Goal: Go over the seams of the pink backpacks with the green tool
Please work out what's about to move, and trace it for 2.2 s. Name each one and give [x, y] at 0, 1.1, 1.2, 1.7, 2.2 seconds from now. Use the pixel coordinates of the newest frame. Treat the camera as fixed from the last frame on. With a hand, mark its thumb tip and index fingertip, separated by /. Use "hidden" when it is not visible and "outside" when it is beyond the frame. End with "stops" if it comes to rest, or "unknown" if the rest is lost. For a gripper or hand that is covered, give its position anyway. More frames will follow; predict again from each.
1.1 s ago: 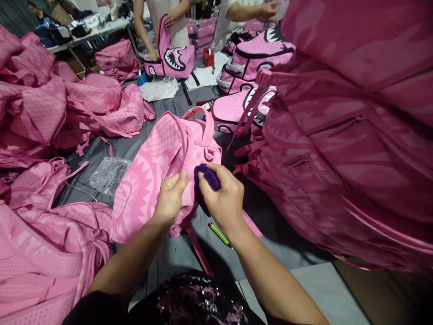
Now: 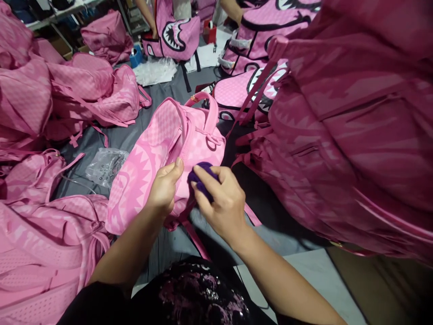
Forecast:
purple cloth: [204, 179] [214, 168] [210, 169] [205, 168] [219, 166]
left hand: [191, 159]/[192, 167] [187, 154]/[184, 170] [187, 153]/[185, 169] [189, 153]/[187, 170] [183, 153]/[185, 166]
right hand: [200, 183]/[196, 167] [209, 156]/[211, 153] [203, 161]/[203, 157] [195, 163]/[193, 159] [218, 155]/[217, 149]

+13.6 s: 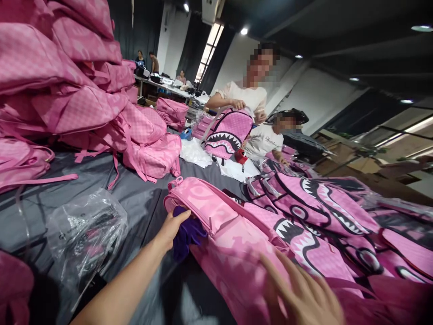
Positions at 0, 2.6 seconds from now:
purple cloth: [188, 233] outside
left hand: [193, 211]/[191, 211] outside

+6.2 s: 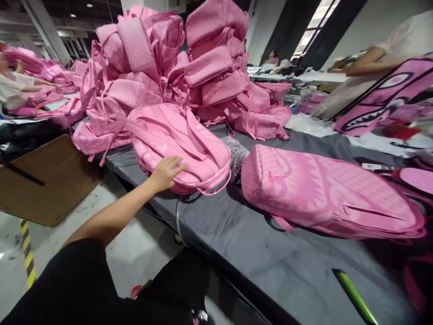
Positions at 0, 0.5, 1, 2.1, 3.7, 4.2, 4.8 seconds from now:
green pen-shaped tool: [355, 296] [355, 296] [378, 289] outside [259, 255] [254, 278] [248, 305]
pink shark-print backpack: [325, 194] [325, 194] [325, 194] [340, 206] outside stops
pink shark-print backpack: [177, 144] [186, 131] [216, 148] [222, 162] [205, 200] [245, 254] [226, 273]
left hand: [174, 180]/[186, 165] [223, 122]/[208, 119] [251, 189]/[254, 169] [281, 193]/[293, 177] [173, 180]/[170, 172] [206, 219]/[206, 201] [192, 221]/[200, 206]

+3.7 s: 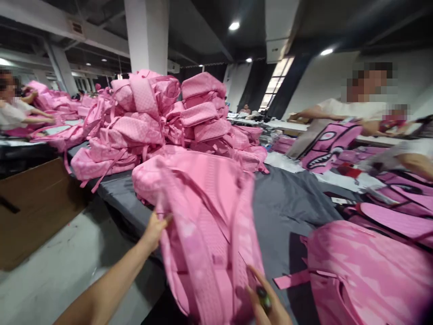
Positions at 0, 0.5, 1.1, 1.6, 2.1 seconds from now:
green pen-shaped tool: [264, 298] outside outside outside outside
pink shark-print backpack: [206, 235] [255, 294] outside [239, 294] [244, 282]
left hand: [174, 212]/[170, 203] [212, 257]/[209, 237] [194, 259]/[202, 241] [274, 314]/[274, 295] [277, 301]/[274, 306]

